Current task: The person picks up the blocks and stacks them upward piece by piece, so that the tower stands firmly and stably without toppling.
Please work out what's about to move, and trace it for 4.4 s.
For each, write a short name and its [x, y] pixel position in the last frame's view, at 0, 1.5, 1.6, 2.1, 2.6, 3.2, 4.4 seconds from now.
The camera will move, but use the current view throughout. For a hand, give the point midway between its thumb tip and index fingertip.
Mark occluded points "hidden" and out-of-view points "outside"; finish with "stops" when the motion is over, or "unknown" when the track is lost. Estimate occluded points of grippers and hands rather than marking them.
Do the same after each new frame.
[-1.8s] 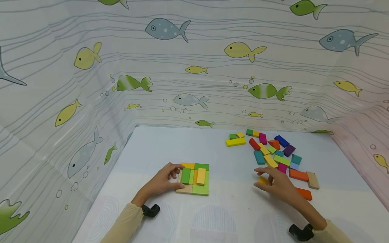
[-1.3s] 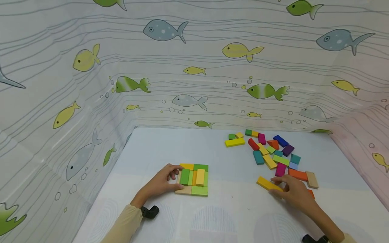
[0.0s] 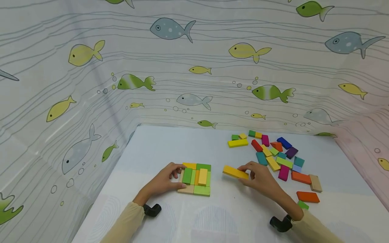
long golden-yellow block: [236, 173] [195, 169] stops
long bright yellow block: [238, 143] [238, 143] [238, 143] [238, 143] [237, 143] [236, 144] [205, 165]
right hand: [235, 176] [194, 172] [194, 172] [210, 161] [236, 144] [239, 147] [207, 169]

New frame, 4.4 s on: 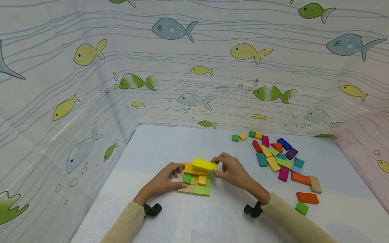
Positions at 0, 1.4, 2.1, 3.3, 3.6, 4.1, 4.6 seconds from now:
long bright yellow block: [205, 165] [195, 178] stops
short pale yellow block: [274, 164] [274, 164] [274, 164] [268, 173] [267, 175] [250, 166] [217, 167]
right hand: [207, 169] [197, 178] [237, 164] [261, 173] [262, 177] [245, 169] [211, 170]

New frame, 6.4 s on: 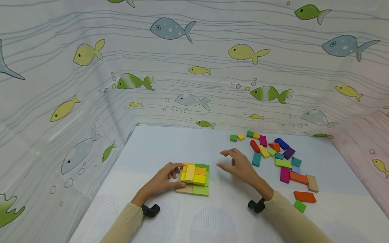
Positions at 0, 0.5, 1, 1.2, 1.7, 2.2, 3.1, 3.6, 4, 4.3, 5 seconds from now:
teal rectangular block: [257, 159] [257, 159] [257, 159] [257, 160] [245, 160] [226, 164] [200, 173] stops
right hand: [216, 160] [250, 159] [253, 161] [253, 162] [243, 162] [223, 166] [196, 175] [195, 174] [214, 158] [235, 144] [249, 148]

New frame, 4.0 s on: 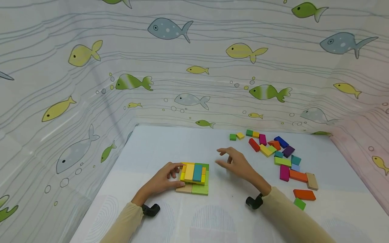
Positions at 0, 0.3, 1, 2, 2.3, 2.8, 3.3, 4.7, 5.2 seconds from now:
red rectangular block: [254, 144] [252, 145] [249, 147] [239, 149] [229, 150] [208, 159] [196, 165] stops
right hand: [214, 157] [234, 143] [248, 147] [238, 151] [227, 153] [205, 162] [193, 168] [265, 168] [280, 176]

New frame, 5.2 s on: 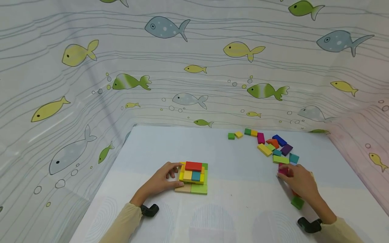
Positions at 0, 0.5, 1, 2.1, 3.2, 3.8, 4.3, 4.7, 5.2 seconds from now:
magenta rectangular block: [283, 172] [278, 170] [275, 170] [226, 164] [193, 174] stops
right hand: [278, 174] [271, 175] [274, 174] [226, 168] [192, 177] [202, 165] [252, 151] [265, 153] [263, 155]

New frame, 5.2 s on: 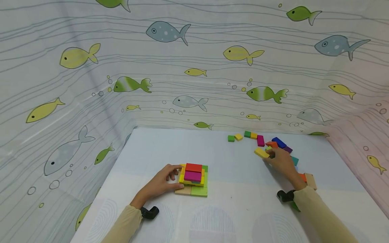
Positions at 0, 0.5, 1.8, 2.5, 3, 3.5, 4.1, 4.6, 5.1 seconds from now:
short pale yellow block: [262, 153] [254, 152] [195, 166] stops
light green rectangular block: [281, 162] [281, 162] [281, 162] [281, 162] [281, 161] [279, 163] [274, 160] [256, 159] [230, 160]
right hand: [262, 157] [255, 155] [196, 170] [215, 160] [272, 161] [281, 167] [276, 166] [257, 163] [230, 163]

